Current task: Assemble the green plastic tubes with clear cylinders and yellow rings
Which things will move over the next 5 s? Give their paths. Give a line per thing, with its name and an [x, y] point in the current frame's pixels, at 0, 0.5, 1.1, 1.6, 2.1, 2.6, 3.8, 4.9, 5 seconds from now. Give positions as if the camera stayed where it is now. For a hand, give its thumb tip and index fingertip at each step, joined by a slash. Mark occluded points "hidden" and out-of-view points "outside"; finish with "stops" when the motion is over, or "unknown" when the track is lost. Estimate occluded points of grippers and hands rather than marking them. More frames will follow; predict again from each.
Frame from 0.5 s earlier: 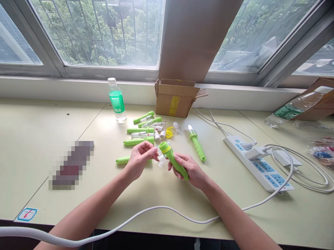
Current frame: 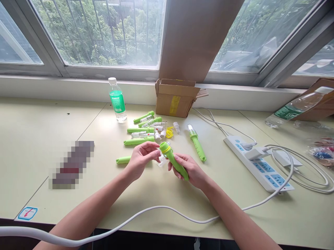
left hand: [161, 152]/[160, 149] [151, 143]/[160, 146] [159, 150]/[155, 144] [162, 159]/[163, 153] [165, 161]/[161, 145] [154, 149]/[154, 148] [154, 155]/[155, 155] [154, 149]/[152, 141] [153, 147]/[148, 140]
right hand: [174, 156]/[170, 164] [174, 156]/[170, 164] [177, 155]/[170, 159] [178, 154]/[173, 160] [170, 165]/[167, 160] [173, 157]/[169, 157] [172, 158]/[168, 156] [170, 162]/[167, 157] [170, 162]/[167, 157]

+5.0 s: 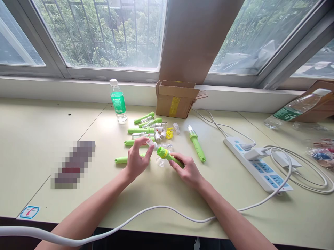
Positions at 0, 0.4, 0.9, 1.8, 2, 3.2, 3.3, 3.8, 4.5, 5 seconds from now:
green tube with yellow ring: [170, 158] [171, 158] [171, 160] [180, 155] [179, 154] [173, 158] stops
small white insert: [152, 144] [153, 145] [155, 147] [171, 140] [171, 140] [158, 147] stops
clear plastic cylinder: [163, 163] [163, 163] [163, 163] [163, 163] [166, 160] [139, 139] [148, 142] [154, 148] stops
left hand: [153, 148]/[149, 140] [154, 147]/[147, 141] [159, 150]/[155, 141] [167, 165]/[167, 156] [169, 170]/[166, 165] [140, 141]/[133, 130] [149, 145]/[144, 134] [158, 152]/[150, 141] [156, 150]/[148, 140] [155, 150]/[148, 139]
right hand: [170, 162]/[167, 157] [170, 162]/[168, 157] [170, 165]/[170, 159] [175, 160]/[178, 160] [175, 160]/[178, 161] [171, 163]/[170, 160] [171, 164]/[170, 160] [170, 164]/[171, 160] [171, 163]/[169, 157] [171, 162]/[169, 158]

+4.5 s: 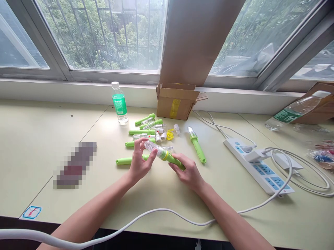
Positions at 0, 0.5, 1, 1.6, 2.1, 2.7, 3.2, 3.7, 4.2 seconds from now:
green tube with yellow ring: [173, 160] [173, 160] [173, 160] [173, 160] [174, 161] [177, 170] [172, 160] [173, 162] [175, 169]
left hand: [157, 151]/[149, 141] [156, 151]/[148, 140] [156, 151]/[149, 140] [157, 150]/[150, 140] [157, 150]/[152, 141] [158, 149]/[155, 141] [157, 147]/[154, 140] [158, 148]/[155, 144] [159, 150]/[157, 141]
right hand: [172, 164]/[170, 158] [172, 164]/[170, 159] [172, 164]/[171, 160] [172, 165]/[170, 160] [170, 166]/[173, 160] [174, 163]/[172, 171] [169, 164]/[170, 160] [171, 164]/[174, 172] [173, 163]/[171, 173]

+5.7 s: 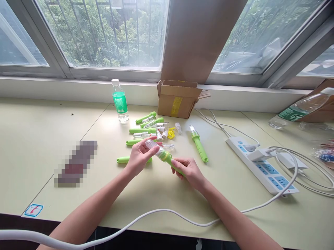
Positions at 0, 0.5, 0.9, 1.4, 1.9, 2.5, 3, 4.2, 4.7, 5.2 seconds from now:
green tube with yellow ring: [173, 163] [174, 157] [174, 164] [174, 157] [174, 159] [177, 170] [173, 159] [174, 171] [172, 162] [172, 163]
left hand: [160, 148]/[158, 138] [158, 145]/[157, 143] [158, 147]/[157, 145] [159, 145]/[159, 141] [158, 146]/[158, 146] stops
right hand: [173, 162]/[174, 173] [174, 162]/[172, 155] [174, 163]/[178, 175] [173, 161]/[171, 154] [173, 163]/[172, 155] [172, 165]/[171, 174] [172, 163]/[171, 156] [169, 167]/[162, 170] [168, 166]/[165, 159] [168, 167]/[163, 166]

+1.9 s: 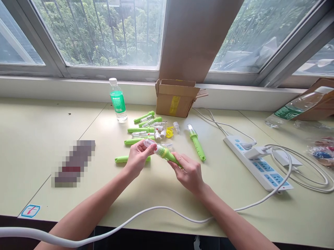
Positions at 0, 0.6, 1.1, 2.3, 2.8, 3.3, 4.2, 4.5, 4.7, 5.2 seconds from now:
green tube with yellow ring: [172, 158] [175, 169] [172, 157] [172, 170] [170, 160] [170, 162] [170, 160] [170, 159] [171, 159] [183, 147]
small white insert: [156, 148] [157, 150] [156, 148] [155, 151] [155, 148] [155, 148] [155, 146] [154, 144] [155, 145] [174, 128]
clear plastic cylinder: [153, 147] [154, 148] [154, 146] [153, 149] [153, 146] [153, 146] [152, 144] [152, 142] [152, 143] [173, 128]
left hand: [156, 145]/[156, 145] [157, 147]/[156, 145] [157, 145]/[157, 142] [157, 148]/[155, 144] [157, 147]/[155, 142] [157, 146]/[156, 144] [157, 145]/[153, 137] [155, 145]/[149, 134] [154, 145]/[149, 134] [156, 150]/[153, 136]
right hand: [172, 161]/[170, 154] [170, 164]/[170, 173] [171, 162]/[169, 155] [167, 166]/[160, 169] [166, 165]/[163, 158] [167, 166]/[161, 165] [169, 167]/[164, 154] [171, 165]/[166, 154] [171, 164]/[167, 153] [182, 153]/[183, 140]

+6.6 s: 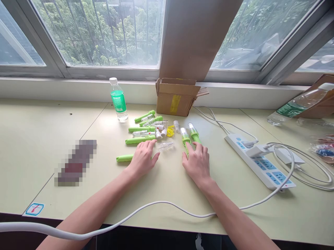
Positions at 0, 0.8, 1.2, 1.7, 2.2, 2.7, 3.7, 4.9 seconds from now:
small white insert: [184, 132] [185, 130] [187, 130] [189, 129] [189, 128] [188, 128] [183, 127] [182, 127]
clear plastic cylinder: [184, 133] [185, 131] [187, 131] [189, 129] [189, 128] [188, 128] [183, 128] [182, 127]
green plastic tube: [131, 158] [131, 158] [131, 158] [131, 158] [131, 158] [131, 158] [131, 158] [144, 159]
left hand: [158, 153]/[158, 142] [158, 153]/[158, 142] [158, 154]/[159, 142] [158, 154]/[158, 142] [158, 154]/[158, 142] [159, 153]/[158, 143] [158, 154]/[159, 145] [162, 154]/[161, 152]
right hand: [187, 153]/[187, 144] [185, 153]/[186, 144] [183, 154]/[182, 147] [183, 154]/[184, 145] [183, 152]/[185, 144] [182, 153]/[183, 144] [182, 154]/[181, 145] [175, 159]/[171, 152]

